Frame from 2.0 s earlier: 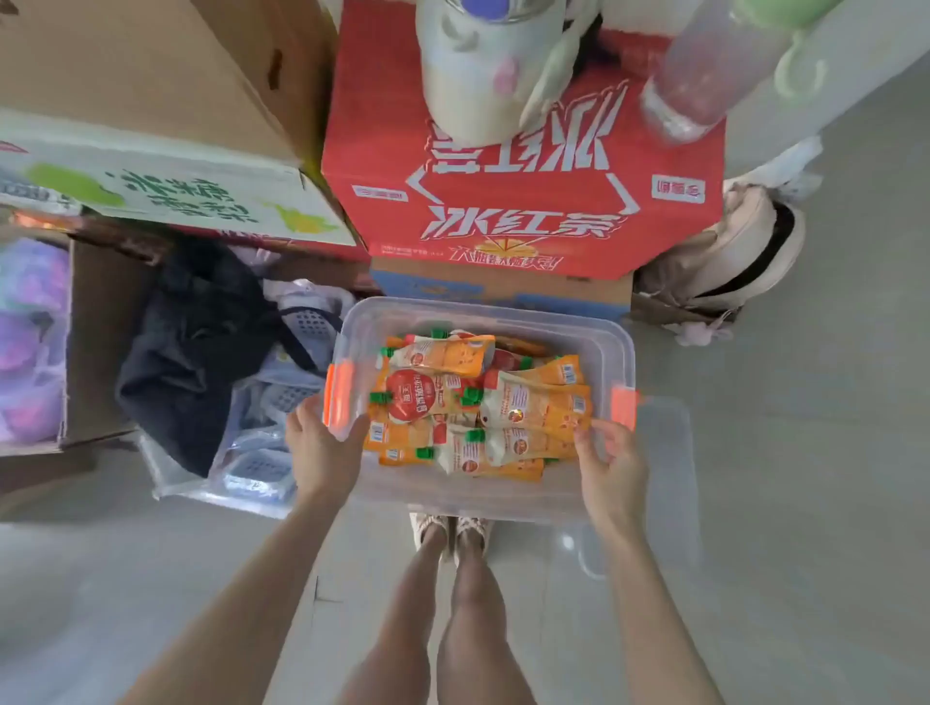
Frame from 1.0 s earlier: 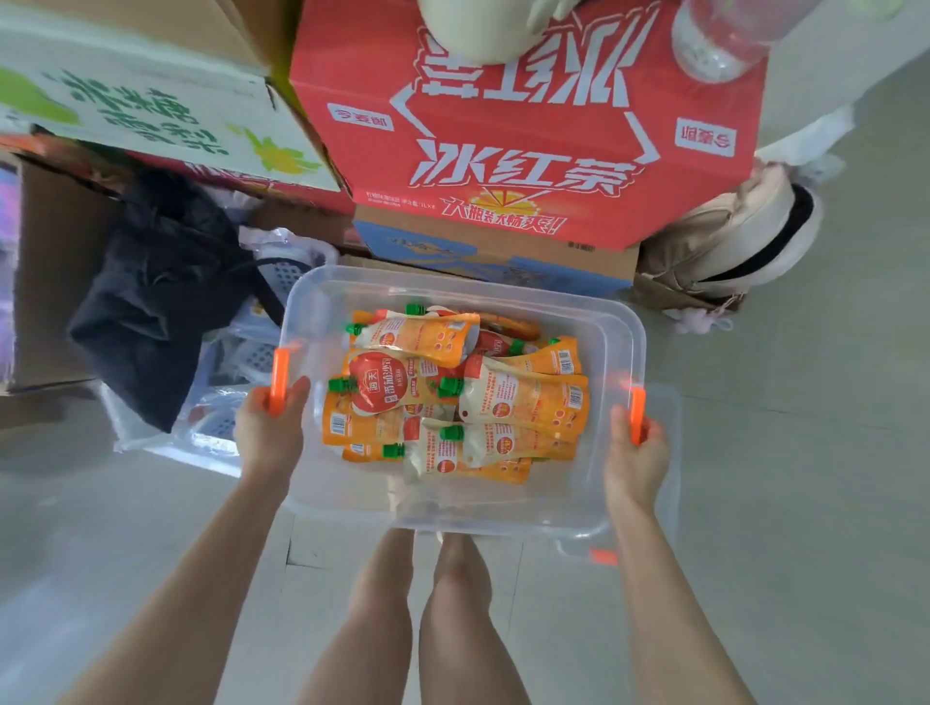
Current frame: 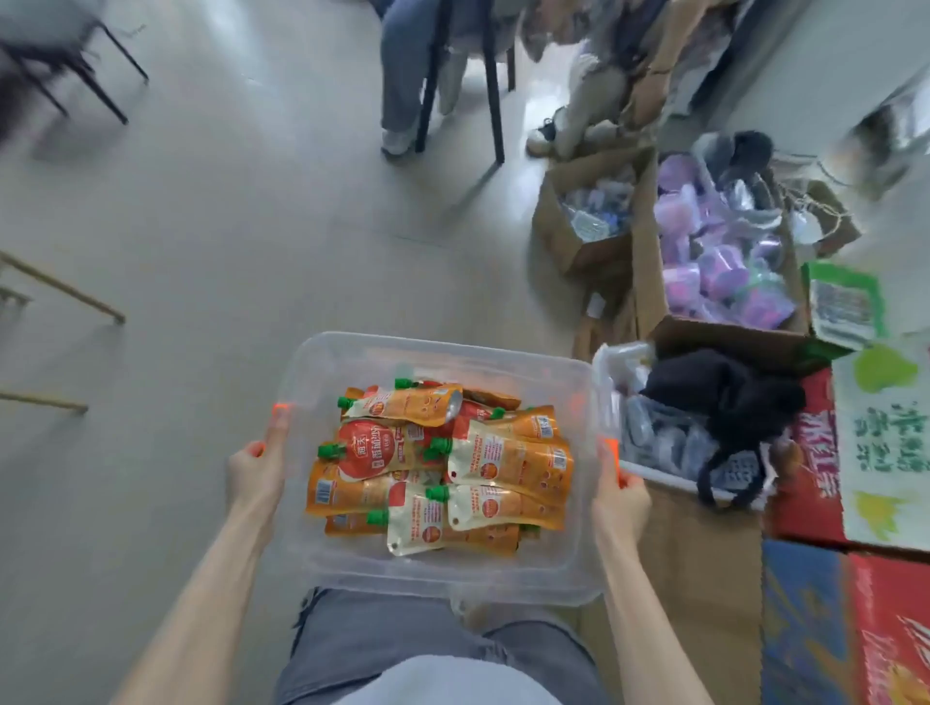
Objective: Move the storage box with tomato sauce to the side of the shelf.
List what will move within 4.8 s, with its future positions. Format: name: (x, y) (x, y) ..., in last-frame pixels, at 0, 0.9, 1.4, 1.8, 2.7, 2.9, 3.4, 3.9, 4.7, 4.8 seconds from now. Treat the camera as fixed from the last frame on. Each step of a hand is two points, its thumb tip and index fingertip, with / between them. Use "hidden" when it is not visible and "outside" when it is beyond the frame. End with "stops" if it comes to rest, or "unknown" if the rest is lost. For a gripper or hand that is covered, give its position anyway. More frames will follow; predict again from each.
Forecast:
clear plastic storage box with orange latches: (440, 465) (36, 209) outside outside outside outside outside outside outside outside
left hand: (284, 402)/(269, 458) outside outside outside outside outside outside outside outside outside
right hand: (608, 442)/(595, 474) (139, 108)/(173, 137) outside/(1, 1) outside outside outside outside outside outside outside

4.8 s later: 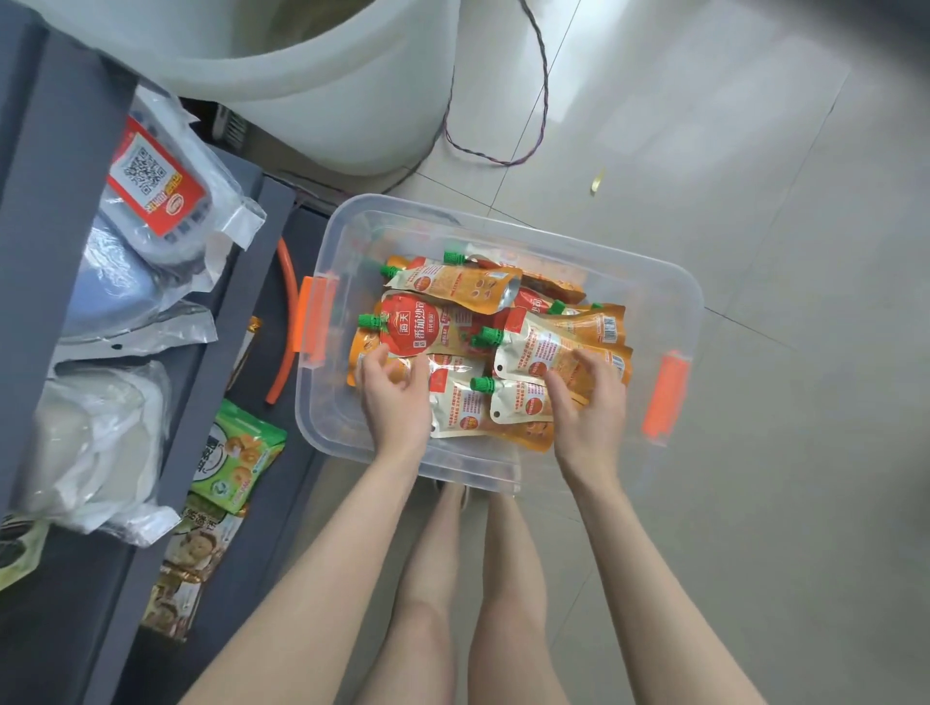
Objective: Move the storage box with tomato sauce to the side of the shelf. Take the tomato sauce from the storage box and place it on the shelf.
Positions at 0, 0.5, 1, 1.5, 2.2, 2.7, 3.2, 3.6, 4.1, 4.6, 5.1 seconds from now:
tomato sauce pouch with green cap: (559, 356) (549, 349) (541, 367) (418, 642) hidden hidden hidden hidden hidden hidden hidden
left hand: (423, 350)/(391, 339) (434, 309)/(382, 337) (426, 331)/(404, 330) outside unknown
right hand: (546, 369)/(570, 349) (514, 350)/(555, 322) (525, 332)/(566, 352) (348, 601)/(408, 515) unknown

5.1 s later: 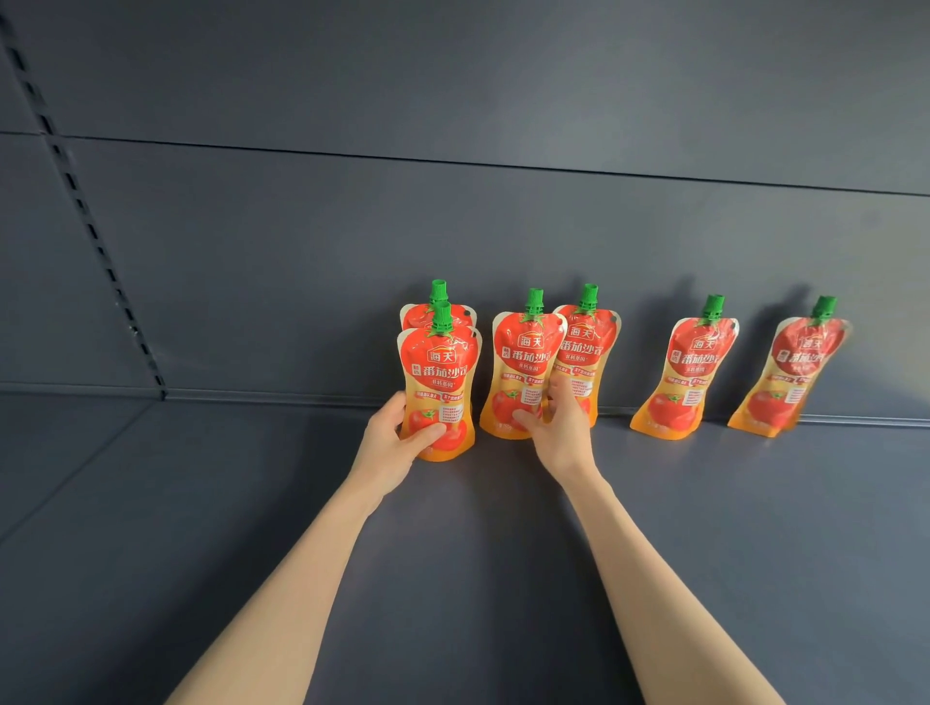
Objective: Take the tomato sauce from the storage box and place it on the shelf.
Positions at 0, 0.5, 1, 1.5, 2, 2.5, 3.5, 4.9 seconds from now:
tomato sauce pouch with green cap: (439, 391) (439, 391) (438, 389) (435, 388) (435, 344) stops
tomato sauce pouch with green cap: (522, 374) (511, 370) (509, 368) (514, 344) stops
left hand: (449, 417)/(433, 388) (446, 420)/(429, 396) (443, 421)/(427, 395) (437, 425)/(425, 401) outside outside outside outside
right hand: (516, 405)/(538, 374) (507, 403)/(530, 375) (507, 402)/(531, 370) (541, 401)/(546, 394) outside outside outside outside

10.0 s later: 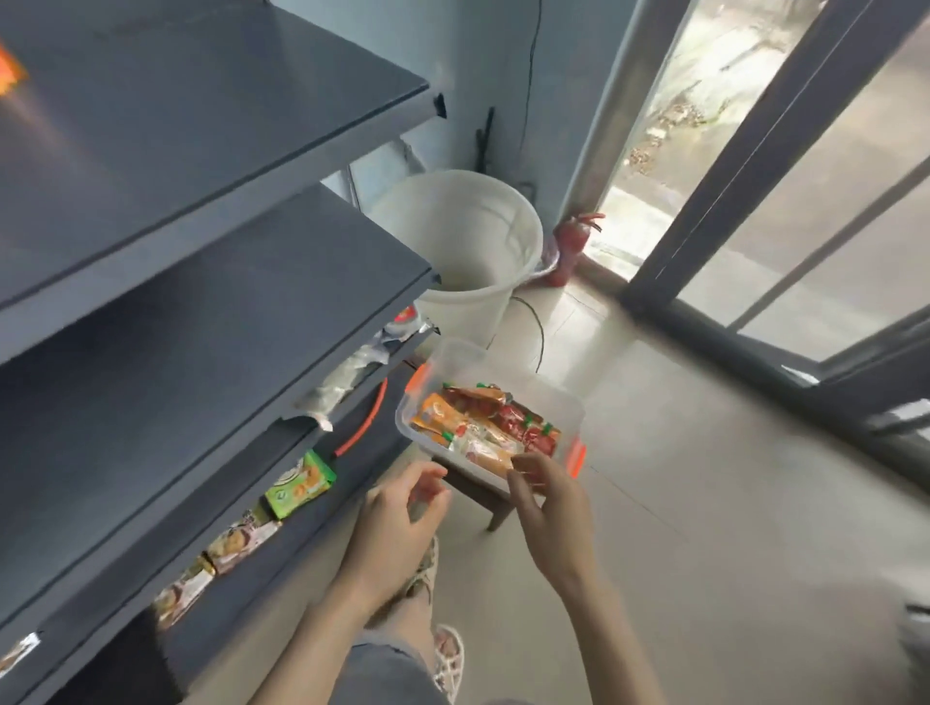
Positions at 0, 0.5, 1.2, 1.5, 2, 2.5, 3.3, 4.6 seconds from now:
tomato sauce pouch with green cap: (484, 449) (484, 449) (489, 444) (486, 455) (490, 454) (499, 446) (503, 433) outside
tomato sauce pouch with green cap: (472, 395) (472, 395) (472, 395) (478, 395) (486, 411) (510, 421) (521, 406) outside
left hand: (445, 494)/(451, 480) (499, 397)/(499, 390) (480, 413)/(466, 419) (462, 411)/(436, 421) (473, 425)/(449, 426) (496, 433)/(478, 435) (492, 418)/(491, 426) outside
right hand: (509, 470)/(504, 463) (542, 378)/(536, 380) (504, 392)/(505, 383) (481, 397)/(492, 389) (504, 417)/(491, 405) (514, 424)/(514, 422) (523, 407)/(522, 410) outside

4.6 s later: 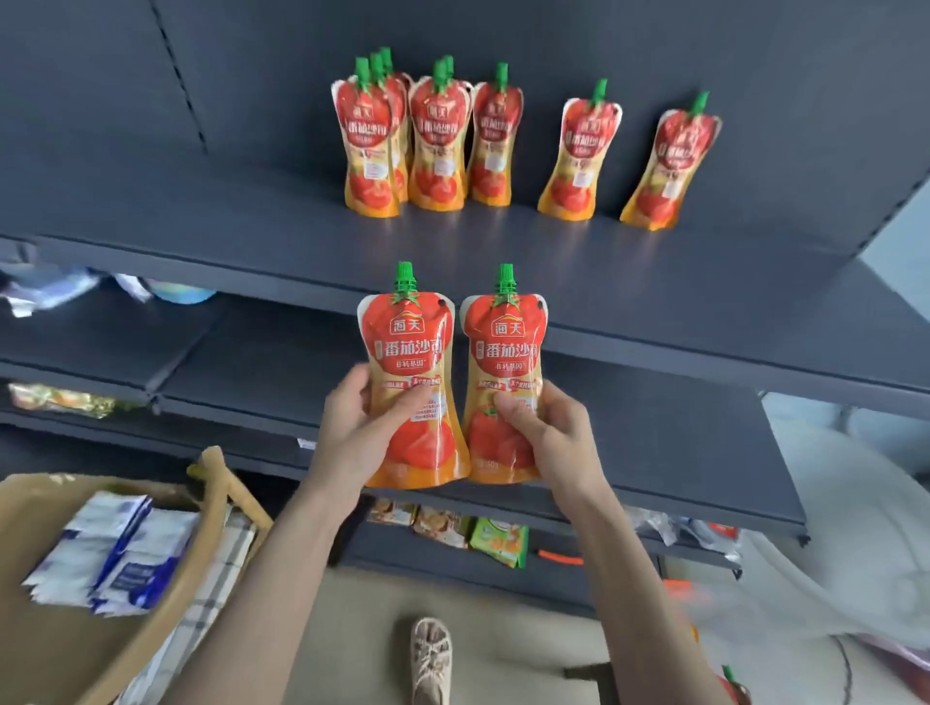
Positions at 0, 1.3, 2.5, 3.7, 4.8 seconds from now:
tomato sauce pouch with green cap: (411, 390) (340, 144) (343, 143) (328, 111) hidden
tomato sauce pouch with green cap: (503, 387) (418, 157) (422, 147) (400, 107) hidden
left hand: (431, 387)/(411, 368) (363, 195)/(357, 161) (363, 192)/(351, 172) (472, 263)/(481, 246) (787, 682)/(793, 676)
right hand: (498, 394)/(495, 390) (407, 209)/(431, 181) (428, 202)/(451, 180) (548, 297)/(550, 288) outside

